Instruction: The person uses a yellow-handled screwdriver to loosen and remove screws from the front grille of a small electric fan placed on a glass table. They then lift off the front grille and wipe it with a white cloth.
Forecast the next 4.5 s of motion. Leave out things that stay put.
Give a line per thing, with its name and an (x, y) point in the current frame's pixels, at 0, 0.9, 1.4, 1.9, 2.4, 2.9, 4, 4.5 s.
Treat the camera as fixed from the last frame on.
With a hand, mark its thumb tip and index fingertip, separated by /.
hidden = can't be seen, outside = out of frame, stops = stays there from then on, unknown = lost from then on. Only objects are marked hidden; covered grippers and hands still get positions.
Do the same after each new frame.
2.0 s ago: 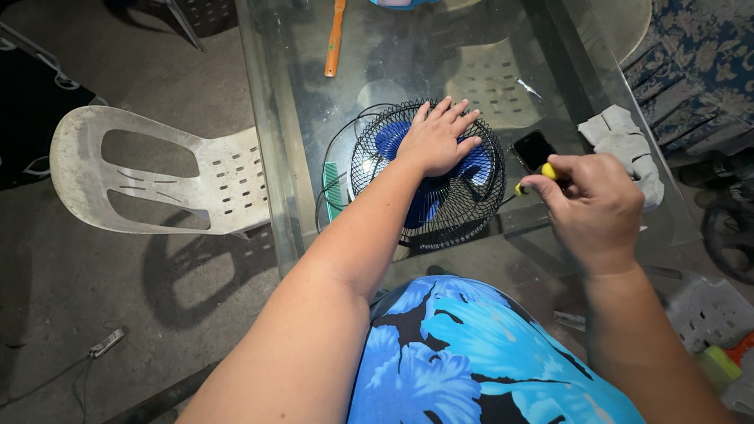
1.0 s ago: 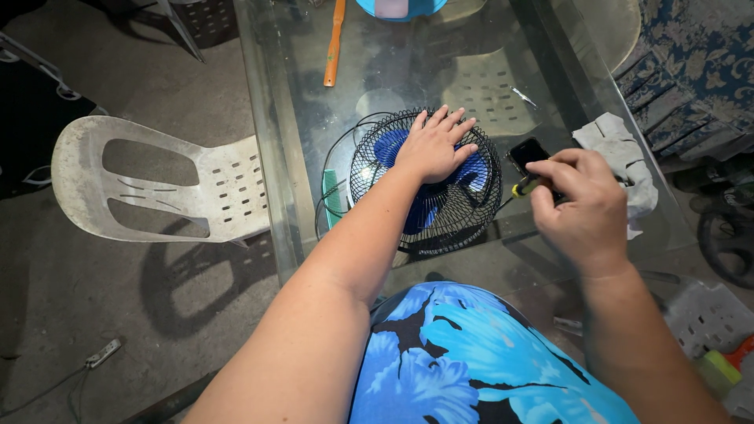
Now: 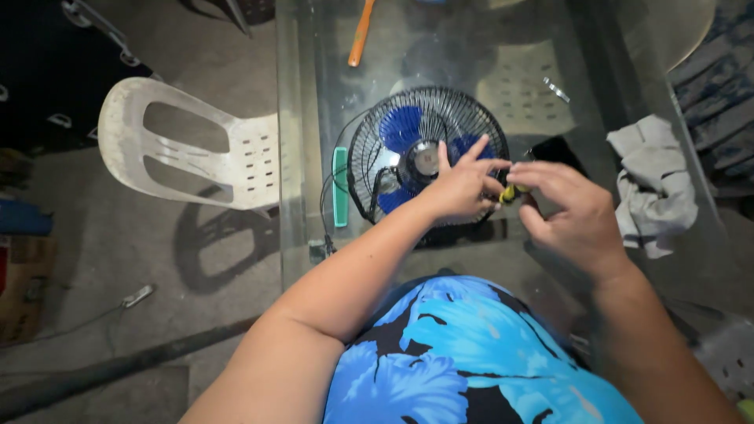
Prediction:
yellow and black screwdriver: (509, 193) (507, 219) (521, 183) (497, 168) (496, 170) (488, 169) stops
small black electric fan with blue blades: (428, 159) (428, 159) (428, 159) (403, 154) stops
left hand: (492, 215)/(501, 201) (472, 257)/(476, 237) (470, 211)/(487, 208) (464, 211)/(482, 210) (469, 213)/(485, 210) (470, 214)/(486, 210) (477, 224)/(489, 219) (472, 223)/(481, 210)
right hand: (523, 200)/(517, 176) (498, 222)/(490, 213) (526, 164)/(538, 143) (495, 152)/(517, 137) (496, 153)/(517, 136) (494, 159)/(497, 133) (488, 169)/(493, 141) (499, 164)/(495, 145)

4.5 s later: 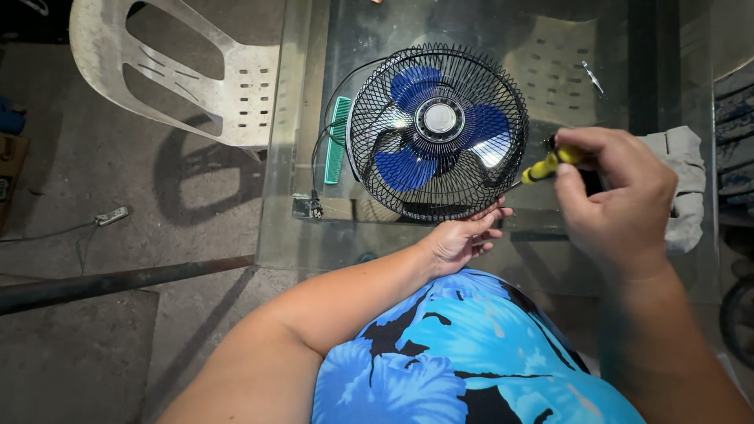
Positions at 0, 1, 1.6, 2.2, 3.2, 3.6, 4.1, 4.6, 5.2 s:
yellow and black screwdriver: (542, 170) (530, 170) (543, 170) (535, 172) (555, 159) (523, 197) (516, 196) (519, 199) (536, 194)
right hand: (558, 162)/(562, 138) (538, 171)/(552, 142) (554, 169)/(559, 137) (537, 165)/(550, 129) (587, 161)/(596, 126) (503, 198)/(511, 188) (501, 195)/(509, 190) (499, 193)/(507, 190) (518, 188)/(523, 183)

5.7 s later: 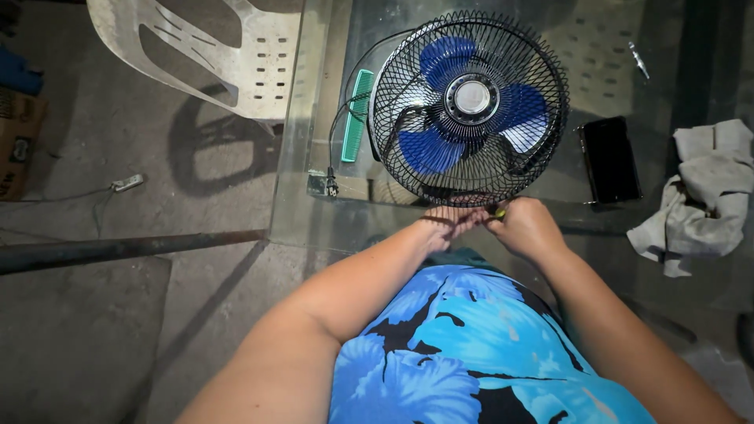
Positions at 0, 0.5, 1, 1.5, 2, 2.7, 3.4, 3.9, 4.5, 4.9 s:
yellow and black screwdriver: (500, 213) (554, 206) (627, 207) (511, 187) (445, 181) (442, 179) (439, 178) (439, 182) (429, 181) (405, 179)
small black electric fan with blue blades: (469, 108) (471, 109) (475, 117) (492, 131) (488, 125) (488, 124) (491, 125) stops
left hand: (475, 209)/(478, 215) (433, 204)/(433, 197) (429, 202)/(434, 186) (400, 193)/(407, 181) (415, 184)/(422, 194) (419, 181)/(428, 191) (425, 182)/(428, 194) stops
right hand: (484, 219)/(496, 213) (540, 202)/(549, 190) (684, 167)/(675, 181) (521, 179)/(565, 152) (447, 176)/(477, 163) (446, 176)/(472, 163) (445, 175)/(470, 163) (444, 177)/(472, 167) (435, 170)/(462, 166) (408, 177)/(420, 163)

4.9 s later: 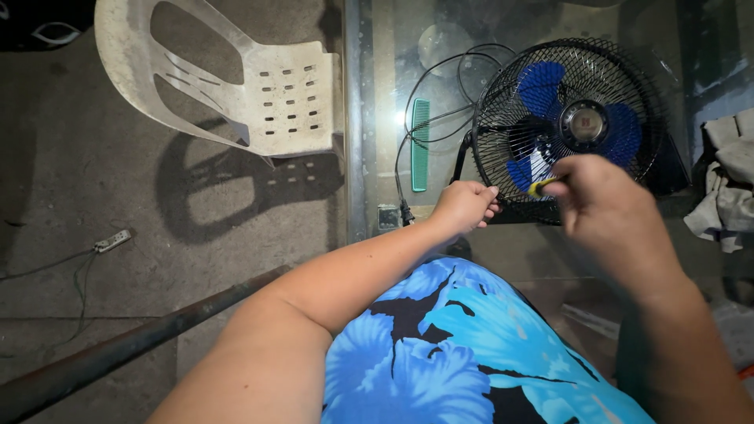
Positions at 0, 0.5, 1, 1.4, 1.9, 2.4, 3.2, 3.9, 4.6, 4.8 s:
yellow and black screwdriver: (542, 188) (561, 192) (542, 183) (540, 182) (540, 181) (547, 179) (554, 171) stops
right hand: (548, 186)/(561, 170) (564, 203)/(586, 171) (553, 197)/(562, 168) (551, 191)/(568, 155) (551, 183)/(572, 152) (550, 172)/(574, 143) (568, 168)/(597, 144) (575, 162)/(584, 140) (582, 164)/(588, 149) (581, 165)/(591, 141)

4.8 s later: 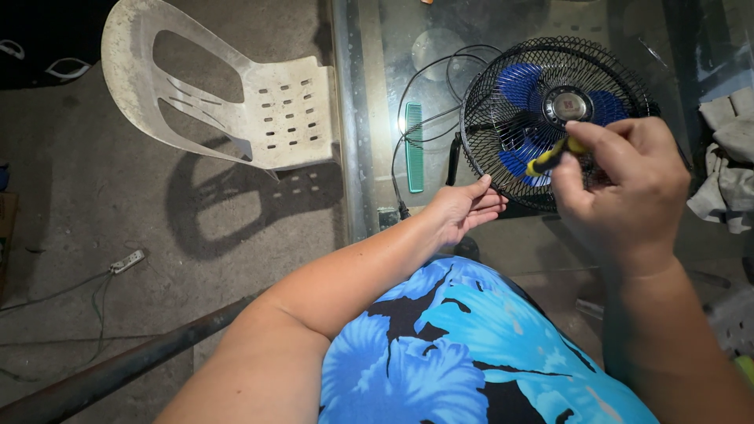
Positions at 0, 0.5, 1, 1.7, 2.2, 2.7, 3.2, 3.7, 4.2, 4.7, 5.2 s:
yellow and black screwdriver: (543, 163) (541, 167) (533, 168) (530, 166) (527, 167) (536, 167) (548, 174) (537, 184) (538, 180) (542, 180) (545, 185)
right hand: (567, 155)/(575, 130) (556, 160)/(564, 131) (545, 161)/(561, 134) (518, 162)/(550, 134) (540, 156)/(555, 128) (558, 160)/(562, 137) (557, 159)/(580, 143) (555, 179)/(562, 152) (561, 178)/(561, 153) (559, 181)/(561, 160) (555, 173)/(567, 145)

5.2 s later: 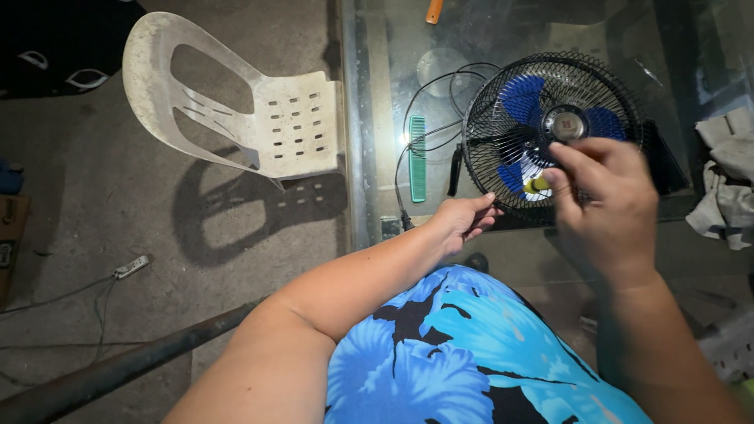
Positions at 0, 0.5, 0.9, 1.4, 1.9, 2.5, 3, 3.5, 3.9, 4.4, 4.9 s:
right hand: (547, 173)/(558, 145) (541, 171)/(556, 147) (548, 173)/(573, 151) (547, 168)/(562, 157) (568, 163)/(584, 154) (563, 164)/(578, 153) (565, 165)/(580, 156) (562, 169)/(571, 154) (541, 180)/(555, 163) (541, 175)/(567, 156) (547, 180)/(569, 156)

